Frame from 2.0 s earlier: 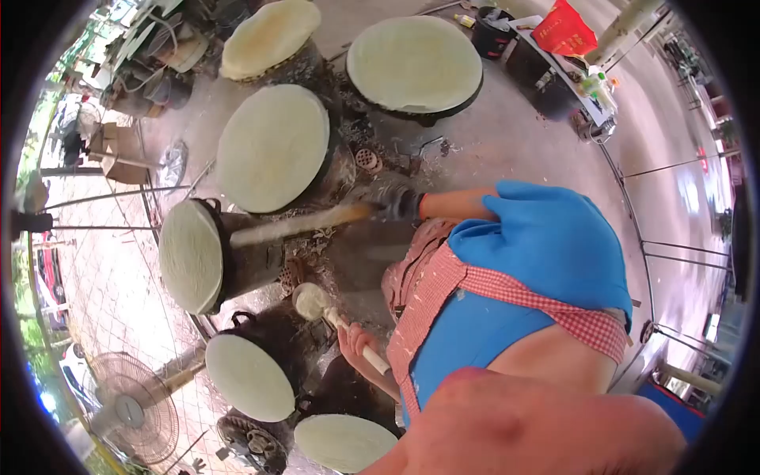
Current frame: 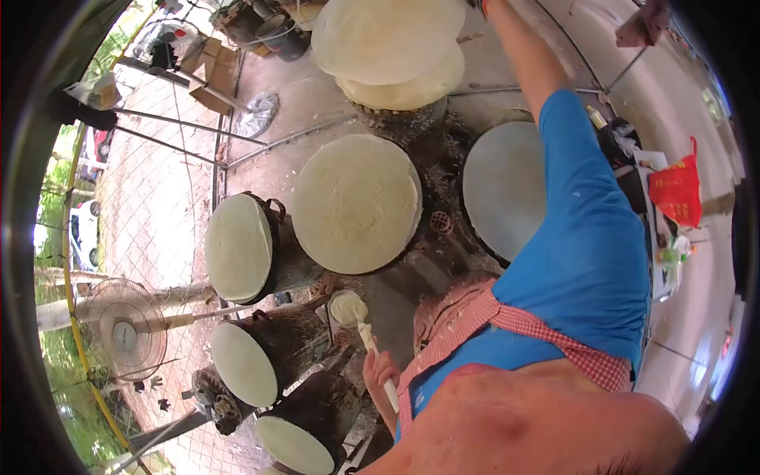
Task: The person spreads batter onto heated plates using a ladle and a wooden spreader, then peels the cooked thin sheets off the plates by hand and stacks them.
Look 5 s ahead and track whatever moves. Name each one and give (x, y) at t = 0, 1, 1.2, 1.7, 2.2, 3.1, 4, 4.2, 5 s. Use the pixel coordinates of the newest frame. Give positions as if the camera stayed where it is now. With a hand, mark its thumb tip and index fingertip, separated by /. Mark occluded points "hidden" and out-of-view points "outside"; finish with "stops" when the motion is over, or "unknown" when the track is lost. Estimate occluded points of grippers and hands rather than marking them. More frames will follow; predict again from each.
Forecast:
metal ladle with pale handle: (369, 346) (309, 373) (292, 384) (279, 377) (300, 343) (314, 338) outside (501, 450) outside
long wooden spreader: hidden (235, 258) (219, 323) (188, 211) (250, 152) (435, 48) outside outside outside
thin round cooked sheet: (387, 36) (418, 59) (418, 59) (418, 59) (418, 59) hidden hidden hidden hidden
thin round cooked sheet: (239, 247) (239, 247) (239, 247) (225, 218) (251, 86) (395, 71) stops
left hand: (367, 353)/(373, 338) (311, 377)/(314, 389) (296, 389)/(298, 400) (284, 385)/(284, 398) (305, 353)/(305, 367) (317, 354)/(321, 347) (492, 474)/(492, 474) (499, 448)/(501, 446) outside
right hand: (447, 2)/(456, 2) (287, 242)/(293, 236) (243, 300)/(243, 293) (206, 209)/(207, 206) (258, 53)/(262, 49) (433, 62)/(446, 64) outside outside outside

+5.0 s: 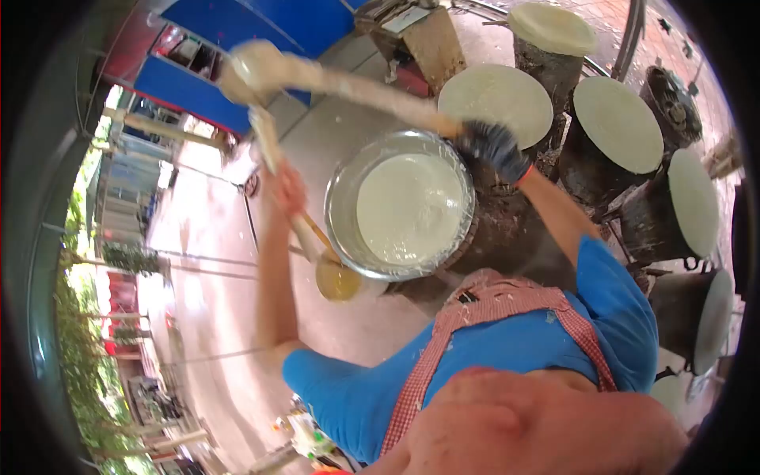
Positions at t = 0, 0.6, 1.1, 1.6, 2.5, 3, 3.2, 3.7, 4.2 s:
metal ladle with pale handle: (266, 135) (591, 173) (732, 304) hidden (720, 262) (718, 258) (718, 258) (712, 255) (707, 245)
long wooden spreader: (368, 95) (615, 201) (688, 403) (702, 375) (715, 346) (719, 329) hidden (721, 317) (708, 323)
left hand: (283, 162)/(285, 161) (585, 170)/(587, 185) (728, 306)/(728, 304) unknown
right hand: (461, 142)/(461, 125) (622, 271)/(622, 270) (674, 413)/(673, 418) (699, 371)/(699, 372) (705, 347)/(703, 351) (704, 356)/(704, 355) (709, 367)/(709, 361) (706, 362)/(705, 358) (699, 368)/(699, 365)

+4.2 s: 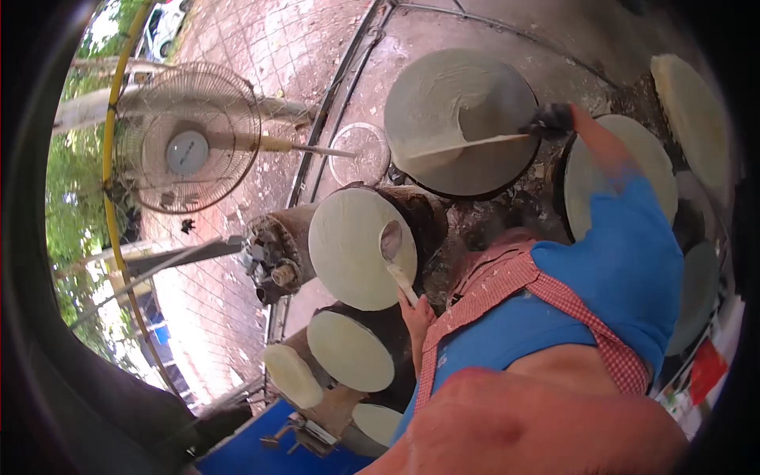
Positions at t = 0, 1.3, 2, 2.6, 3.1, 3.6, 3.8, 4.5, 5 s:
metal ladle with pale handle: (400, 278) (392, 322) (389, 334) (402, 302) (397, 310) (388, 311) (392, 291) (439, 211) (414, 329)
long wooden spreader: (468, 145) (443, 200) (508, 164) (526, 161) (490, 160) (541, 123) (491, 139) (487, 194) (458, 232)
left hand: (424, 296)/(400, 284) (406, 340)/(390, 319) (404, 358)/(398, 340) (414, 326)/(413, 315) (406, 332)/(402, 340) (392, 325)/(391, 336) (395, 299)/(391, 312) (444, 218)/(441, 230) (421, 334)/(421, 331)
right hand: (527, 121)/(521, 119) (502, 247)/(499, 236) (515, 208)/(518, 201) (536, 213)/(542, 202) (509, 170)/(511, 159) (541, 157)/(539, 150) (526, 165)/(525, 156) (528, 241)/(529, 234) (512, 262)/(510, 247)

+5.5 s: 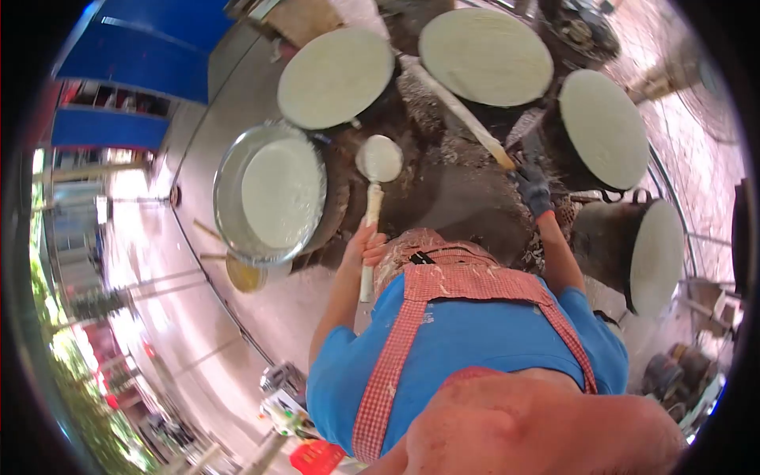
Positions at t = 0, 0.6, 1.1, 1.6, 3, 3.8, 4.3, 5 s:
metal ladle with pale handle: (374, 209) (281, 234) (133, 229) (196, 182) (484, 471) (480, 408) (474, 414) (457, 383)
long wooden spreader: (461, 112) (292, 203) (185, 172) (273, 197) (426, 465) (435, 464) (452, 448) (447, 456)
left hand: (370, 222)/(372, 238) (286, 235)/(281, 240) (133, 229)/(135, 224) (196, 188)/(190, 201) (475, 460)/(487, 472) (470, 396)/(487, 407) (459, 403)/(478, 414) (433, 381)/(457, 379)
right hand: (511, 174)/(515, 173) (314, 197)/(324, 190) (227, 197)/(228, 176) (314, 250)/(329, 245) (405, 451)/(408, 450) (423, 457)/(427, 454) (418, 443)/(421, 444) (412, 458)/(415, 456)

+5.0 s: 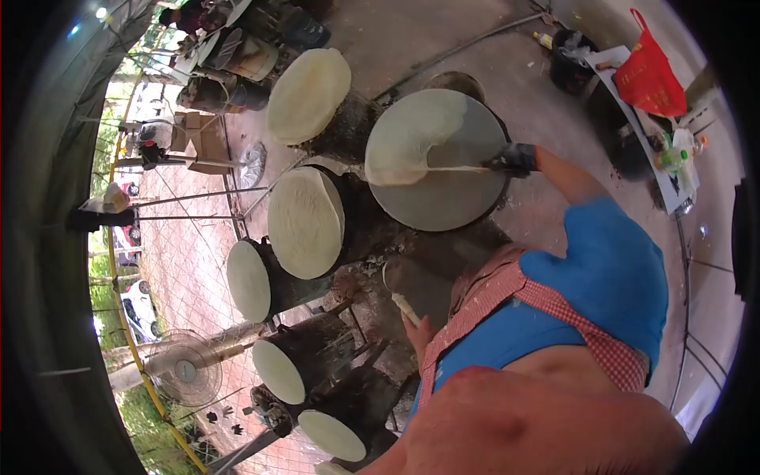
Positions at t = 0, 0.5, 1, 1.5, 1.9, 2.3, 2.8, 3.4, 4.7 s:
metal ladle with pale handle: (405, 306) (409, 323) (412, 331) (416, 338) (402, 343) (389, 353) (389, 370) (410, 341) (400, 338)
long wooden spreader: (439, 169) (440, 169) (426, 150) (401, 170) (543, 193) (483, 224) (483, 188) (494, 195) (488, 166)
left hand: (427, 318)/(405, 307) (429, 326)/(407, 322) (433, 334)/(410, 332) (435, 341)/(415, 338) (414, 348)/(400, 342) (399, 369)/(394, 356) (396, 383)/(402, 373) (414, 355)/(416, 345) (405, 345)/(404, 356)
right hand: (493, 167)/(491, 164) (491, 154)/(498, 159) (461, 128)/(458, 134) (456, 129)/(453, 132) (590, 220)/(585, 221) (523, 264)/(521, 251) (502, 228)/(502, 219) (523, 234)/(523, 226) (509, 186)/(506, 177)

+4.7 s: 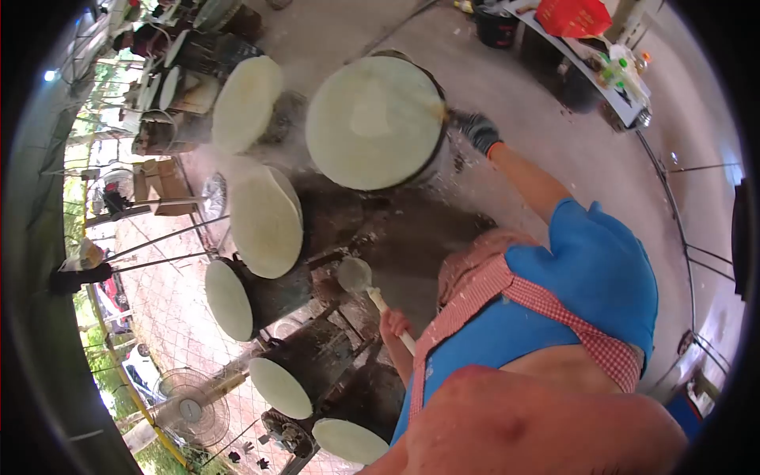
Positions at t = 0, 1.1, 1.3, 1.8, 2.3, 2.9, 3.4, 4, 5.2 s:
metal ladle with pale handle: (379, 303) (366, 265) (352, 290) (315, 336) (351, 358) (330, 365) (299, 333) (287, 325) (368, 457)
long wooden spreader: (422, 112) (376, 192) (341, 216) (326, 198) (240, 159) (219, 201) (220, 186) (222, 174) (343, 437)
thin round cooked sheet: (266, 221) (266, 221) (266, 221) (266, 221) (266, 221) (243, 241) (211, 115) (245, 106) (245, 106)
left hand: (385, 309)/(388, 322) (375, 269)/(379, 271) (351, 291)/(361, 302) (330, 344)/(335, 345) (357, 363)/(365, 373) (335, 369)/(343, 377) (303, 335)/(309, 342) (290, 332)/(294, 338) (365, 455)/(369, 454)
right hand: (447, 124)/(442, 118) (453, 203)/(446, 190) (420, 221)/(408, 203) (393, 197)/(384, 184) (268, 178)/(276, 170) (221, 211)/(225, 202) (153, 138)/(152, 131) (239, 140)/(238, 138) (337, 413)/(335, 414)

